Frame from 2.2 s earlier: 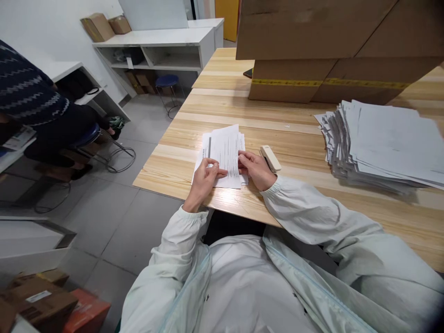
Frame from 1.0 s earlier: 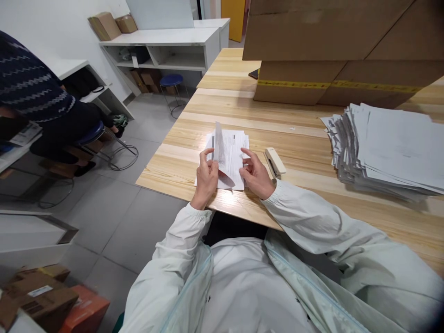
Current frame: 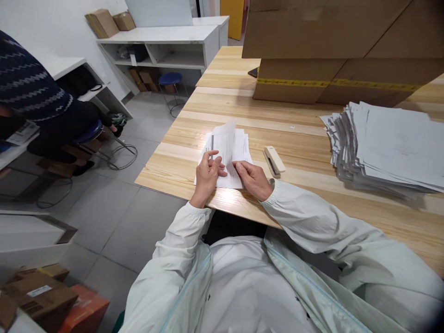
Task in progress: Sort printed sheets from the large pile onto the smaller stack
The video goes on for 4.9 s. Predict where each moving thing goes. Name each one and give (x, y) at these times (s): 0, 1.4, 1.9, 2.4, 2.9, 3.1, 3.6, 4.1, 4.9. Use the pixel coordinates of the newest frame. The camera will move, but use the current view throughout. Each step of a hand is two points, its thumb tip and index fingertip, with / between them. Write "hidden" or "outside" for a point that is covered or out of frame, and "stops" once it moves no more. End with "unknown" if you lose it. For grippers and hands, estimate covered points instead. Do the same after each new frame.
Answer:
printed forms with dark header stripe: (223, 154) (222, 161) (221, 161) (221, 160) (234, 163) (242, 167) (256, 205) (266, 209) (267, 196)
left hand: (220, 155)/(219, 154) (218, 172)/(222, 160) (234, 188)/(232, 172) (224, 177)/(228, 176) (231, 189)/(241, 188) (244, 205)/(248, 204) (232, 202)/(234, 193) (234, 185)/(229, 194) (260, 210)/(235, 179)
right hand: (235, 164)/(229, 167) (251, 163)/(248, 156) (252, 164)/(247, 162) (255, 159)/(250, 158) (249, 156)/(243, 170) (247, 170)/(248, 166) (259, 198)/(256, 192) (278, 212)/(276, 215) (281, 204)/(272, 206)

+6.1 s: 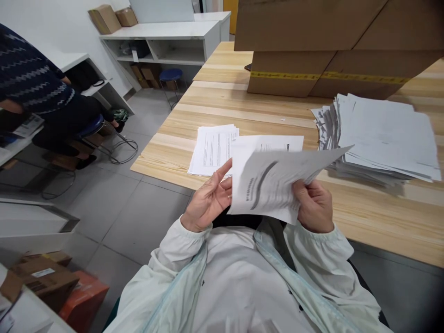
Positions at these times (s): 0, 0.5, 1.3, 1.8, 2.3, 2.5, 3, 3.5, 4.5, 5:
printed forms with dark header stripe: (271, 182) (260, 195) (270, 191) (277, 200) (275, 202) (279, 191) (315, 171) (325, 161) (294, 196) (294, 196)
left hand: (218, 170)/(232, 160) (239, 188)/(238, 169) (232, 184)/(239, 174) (262, 196)/(271, 193) (241, 162)/(253, 162) (257, 169)/(266, 161) (288, 178)/(281, 167) (287, 164)/(284, 169) (272, 189)/(278, 179) (273, 187)/(278, 176)
right hand: (290, 183)/(284, 178) (282, 193)/(276, 186) (302, 187)/(308, 210) (299, 204)/(296, 186) (291, 202)/(287, 194) (295, 195)/(295, 187) (313, 180)/(319, 176) (322, 180)/(323, 181) (304, 184)/(300, 180) (277, 128)/(267, 126)

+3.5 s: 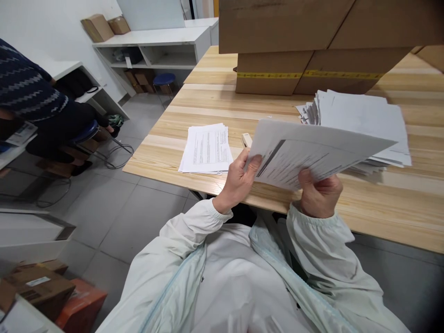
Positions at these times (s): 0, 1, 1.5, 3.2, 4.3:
printed forms with dark header stripe: (305, 153) (282, 189) (282, 190) (354, 125) (354, 125)
left hand: (264, 155)/(264, 161) (259, 183)/(265, 173) (260, 181)/(265, 170) (208, 167)/(211, 158) (199, 153)/(201, 158)
right hand: (301, 171)/(303, 171) (289, 177)/(287, 173) (257, 123)/(250, 123) (391, 121)/(402, 109) (226, 150)/(228, 144)

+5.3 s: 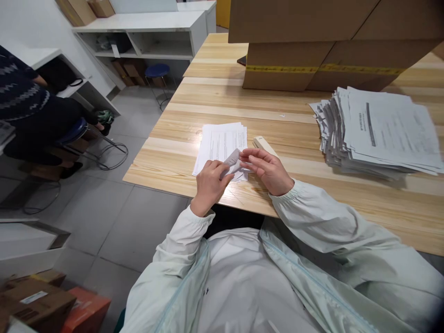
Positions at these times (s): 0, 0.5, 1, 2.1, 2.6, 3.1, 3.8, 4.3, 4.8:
printed sheets with boxed text: (222, 151) (225, 155) (229, 163) (229, 170) (250, 162) (258, 162) (316, 157) (332, 167) (337, 170)
left hand: (233, 173)/(230, 171) (216, 166)/(219, 170) (233, 194)/(239, 193) (206, 168)/(196, 151) (210, 167)/(214, 163) (211, 166)/(213, 162) (256, 168)/(264, 159) (292, 175)/(284, 174) (290, 173)/(283, 174)
right hand: (248, 156)/(245, 153) (250, 154)/(245, 152) (245, 154)/(241, 163) (248, 173)/(248, 155) (276, 150)/(262, 160) (283, 146)/(288, 166) (315, 163)/(318, 153) (314, 177)/(324, 170) (320, 181)/(332, 173)

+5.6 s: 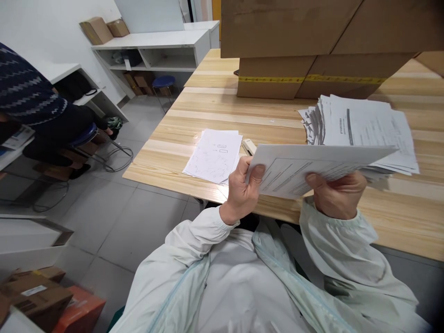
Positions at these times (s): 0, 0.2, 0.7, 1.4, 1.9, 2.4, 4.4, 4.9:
printed sheets with boxed text: (305, 166) (306, 166) (307, 207) (289, 194) (292, 196) (286, 202) (356, 131) (356, 131)
white sheet with small rectangle diagrams: (214, 155) (214, 155) (214, 155) (214, 155) (214, 155) (214, 155) (214, 155) (216, 167)
left hand: (261, 166)/(260, 167) (261, 167)/(260, 167) (280, 195)/(285, 176) (266, 191)/(271, 179) (263, 188)/(268, 177) (260, 187)/(266, 177) (221, 185)/(221, 172) (226, 201)/(222, 189)
right hand: (301, 175)/(315, 164) (299, 176)/(311, 168) (320, 181)/(315, 186) (297, 173)/(294, 179) (270, 143)/(264, 144) (247, 141)/(249, 140) unknown

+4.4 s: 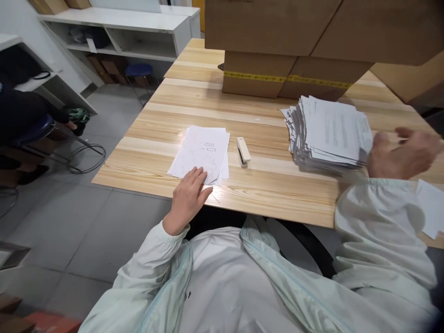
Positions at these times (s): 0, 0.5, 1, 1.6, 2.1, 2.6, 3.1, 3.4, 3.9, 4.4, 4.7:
white sheet with small rectangle diagrams: (201, 154) (203, 168) stops
left hand: (210, 187)/(209, 173) (216, 203)/(212, 191) (203, 191)/(206, 190) (209, 195)/(214, 190) (210, 187)/(209, 191) (199, 189)/(209, 188) (199, 188)/(210, 188) (199, 188)/(210, 188) (213, 200)/(215, 197) (213, 197)/(213, 200) (216, 202)/(216, 199)

